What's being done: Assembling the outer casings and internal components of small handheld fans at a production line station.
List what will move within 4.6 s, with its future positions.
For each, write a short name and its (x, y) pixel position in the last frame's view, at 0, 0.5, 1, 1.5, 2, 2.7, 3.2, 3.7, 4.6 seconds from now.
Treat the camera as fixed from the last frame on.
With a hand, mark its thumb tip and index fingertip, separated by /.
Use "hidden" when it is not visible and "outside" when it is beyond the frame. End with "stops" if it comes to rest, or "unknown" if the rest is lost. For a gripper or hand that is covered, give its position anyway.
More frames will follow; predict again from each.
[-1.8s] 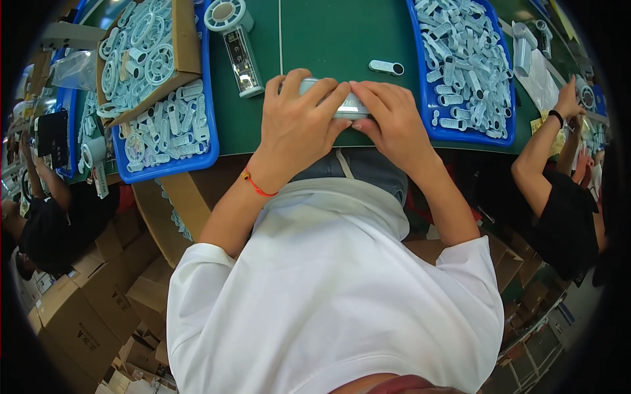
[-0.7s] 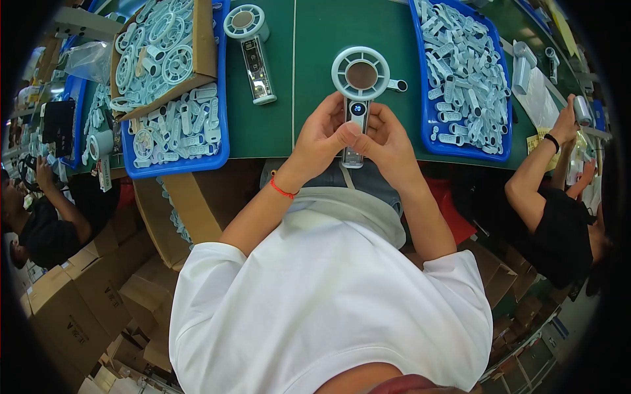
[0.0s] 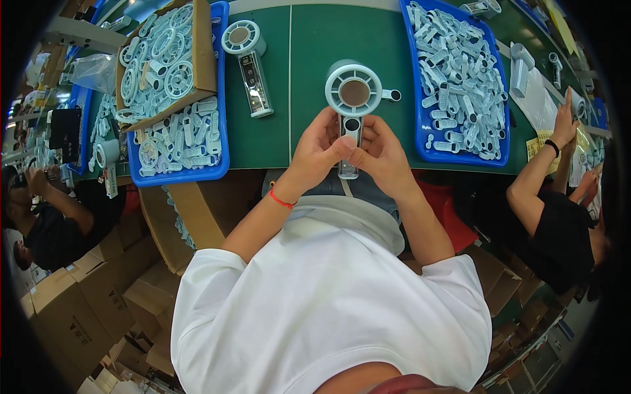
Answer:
light blue handheld fan: (352, 111) (351, 111) outside outside stops
light blue handheld fan: hidden hidden outside outside outside (326, 103) (346, 101) (354, 103) (332, 120)
small oblong fan cover plate: hidden hidden hidden (442, 109) (372, 142) (360, 129) (358, 130) (356, 128) hidden
left hand: (353, 138)/(352, 104) (354, 136)/(352, 106) (310, 4)/(298, 6) outside outside (341, 138)/(328, 105) (364, 152)/(334, 96) (357, 142)/(339, 100) (354, 164)/(350, 130)
right hand: (346, 149)/(349, 122) (346, 147)/(347, 122) (429, 114)/(426, 97) (443, 113)/(440, 96) (382, 149)/(378, 136) (362, 134)/(359, 108) (360, 132)/(365, 114) (358, 130)/(365, 120) (354, 146)/(356, 104)

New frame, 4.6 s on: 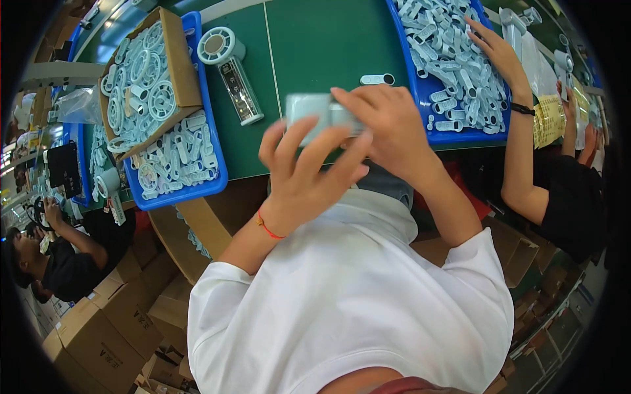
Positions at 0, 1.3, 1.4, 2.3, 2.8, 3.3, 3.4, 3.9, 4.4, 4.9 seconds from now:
light blue handheld fan: (325, 113) (342, 99) (342, 93) (324, 78) outside outside stops
light blue handheld fan: hidden hidden hidden hidden outside outside outside (243, 3) (291, 92) (331, 89)
small oblong fan cover plate: hidden (356, 126) (352, 114) (324, 99) outside outside outside hidden hidden hidden
small oblong fan cover plate: hidden hidden hidden hidden hidden hidden hidden (364, 106) (366, 111) (353, 115)
left hand: (354, 157)/(344, 124) (353, 144)/(324, 88) (361, 141)/(333, 85) (351, 106)/(331, 73) outside outside outside outside (324, 121)/(290, 87) (362, 141)/(316, 81)
right hand: (352, 137)/(347, 94) (354, 135)/(355, 99) (355, 127)/(351, 97) (365, 123)/(359, 97) (439, 100)/(432, 92) (401, 118)/(394, 99) (377, 137)/(368, 117) (369, 133)/(360, 124) (378, 121)/(369, 102) (357, 123)/(357, 100)

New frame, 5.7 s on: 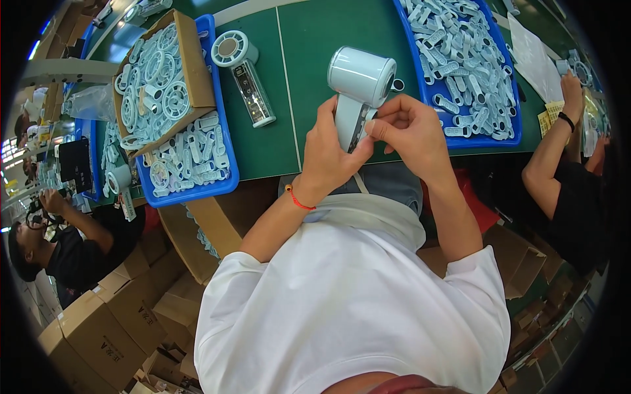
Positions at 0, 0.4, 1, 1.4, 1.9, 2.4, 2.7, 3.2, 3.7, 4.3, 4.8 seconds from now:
light blue handheld fan: (357, 97) (369, 106) (388, 92) (416, 127) (340, 133) (346, 131) (344, 132) (347, 131) (360, 89) (373, 77) outside
small oblong fan cover plate: (367, 124) (371, 125) (397, 116) hidden hidden hidden hidden hidden (367, 109) (374, 100) outside
left hand: (369, 137)/(338, 94) (372, 140)/(361, 115) (358, 136)/(329, 95) (337, 154)/(338, 154) (353, 159)/(354, 116) (354, 146)/(353, 118) (352, 147)/(351, 120) (359, 146)/(349, 107) (360, 126)/(342, 84) (373, 112)/(355, 72) outside
right hand: (369, 124)/(375, 114) (372, 121)/(362, 99) (367, 120)/(366, 87) (349, 121)/(349, 104) (369, 148)/(349, 112) (374, 147)/(362, 112) (375, 147)/(361, 112) (376, 147)/(364, 112) (368, 127)/(356, 103) (380, 119)/(367, 89) (436, 121)/(438, 102)

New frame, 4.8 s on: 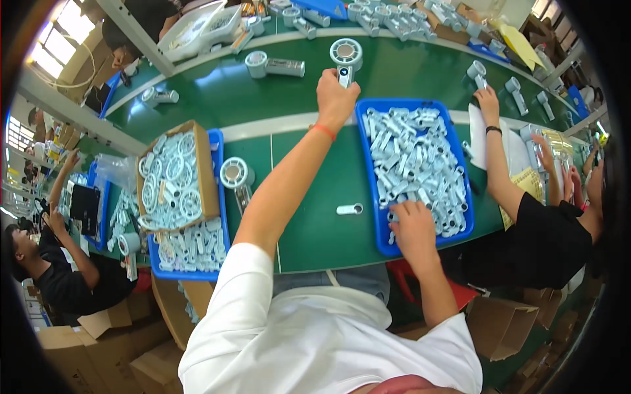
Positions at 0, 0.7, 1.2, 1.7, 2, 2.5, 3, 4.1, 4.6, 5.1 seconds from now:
light blue handheld fan: (345, 67) (369, 78) stops
light blue handheld fan: (274, 66) (287, 59) (282, 175) (316, 213) (320, 214) (327, 223) (345, 222) (308, 244) stops
small oblong fan cover plate: (344, 77) (361, 74) hidden hidden hidden hidden hidden hidden hidden hidden
small oblong fan cover plate: hidden (361, 214) (335, 233) (320, 243) (321, 241) (325, 241) hidden hidden hidden hidden
left hand: (358, 86)/(341, 75) (312, 56)/(294, 70) (317, 192)/(288, 155) (338, 250)/(313, 203) (336, 242)/(314, 205) (332, 244)/(329, 221) (320, 244)/(300, 211) (317, 242)/(319, 226) (324, 254)/(323, 230) (324, 252)/(322, 232)
right hand: (395, 226)/(395, 211) (362, 239)/(357, 223) (345, 227)/(343, 206) (332, 233)/(334, 222) (331, 232)/(338, 224) (332, 234)/(332, 210) (336, 240)/(338, 213) (341, 248)/(329, 224) (340, 251)/(329, 229) (341, 251)/(332, 232)

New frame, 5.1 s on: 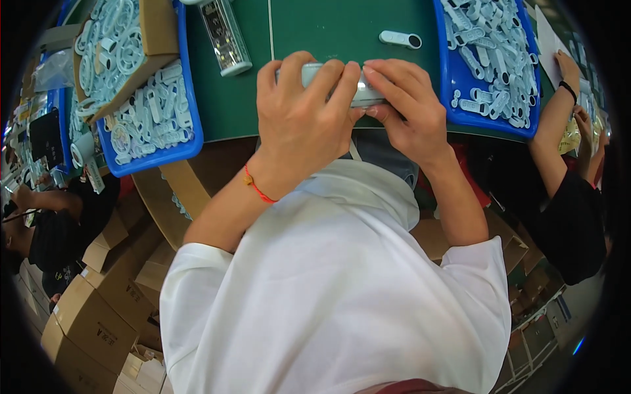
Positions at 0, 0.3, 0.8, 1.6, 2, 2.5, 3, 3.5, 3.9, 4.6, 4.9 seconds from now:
light blue handheld fan: (333, 84) (337, 81) (378, 29) (402, 15) outside hidden hidden hidden hidden hidden hidden
light blue handheld fan: hidden hidden hidden hidden hidden hidden outside (263, 26) (310, 28) (365, 30) (364, 30)
small oblong fan cover plate: hidden hidden (393, 54) (409, 46) outside hidden hidden hidden hidden hidden hidden
small oblong fan cover plate: hidden hidden hidden hidden hidden hidden (463, 27) (356, 85) (397, 60) (380, 68) (379, 66)
left hand: (351, 105)/(352, 69) (350, 103)/(353, 66) (374, 90)/(321, 21) (392, 82)/outside outside unknown
right hand: (375, 106)/(368, 72) (373, 105)/(366, 68) (380, 76)/(363, 54) (387, 70)/(375, 38) (460, 58)/(468, 32) (468, 66)/(469, 60) (463, 37)/(455, 3) (376, 97)/(347, 73) (393, 72)/(389, 43) (383, 74)/(385, 57) (385, 73)/(386, 56)

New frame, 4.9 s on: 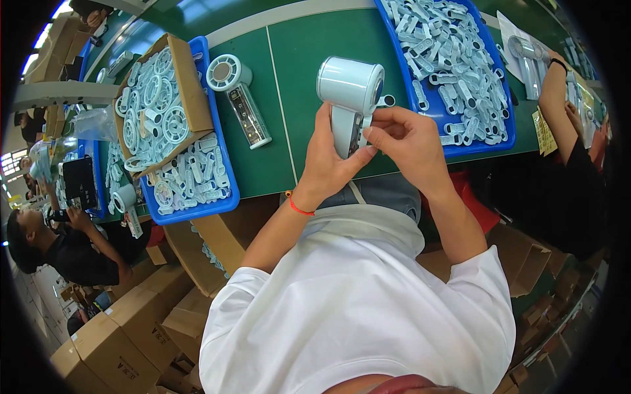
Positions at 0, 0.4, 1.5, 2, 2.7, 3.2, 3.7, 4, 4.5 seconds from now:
light blue handheld fan: (348, 103) (351, 102) (390, 118) (345, 140) (342, 142) (339, 128) (366, 95) (358, 77) outside
small oblong fan cover plate: (365, 128) (367, 126) hidden hidden hidden hidden (374, 119) (369, 99) hidden
left hand: (373, 149)/(339, 96) (371, 145)/(340, 96) (338, 143)/(336, 133) (353, 166)/(350, 126) (346, 162)/(346, 132) (347, 149)/(320, 106) (381, 133)/(361, 93) (385, 103)/(361, 69) outside
right hand: (369, 133)/(369, 117) (370, 131)/(372, 117) (356, 128)/(359, 108) (362, 150)/(343, 118) (364, 160)/(353, 129) (362, 155)/(362, 115) (376, 132)/(373, 102) (386, 116)/(385, 84) (421, 107)/(409, 84)

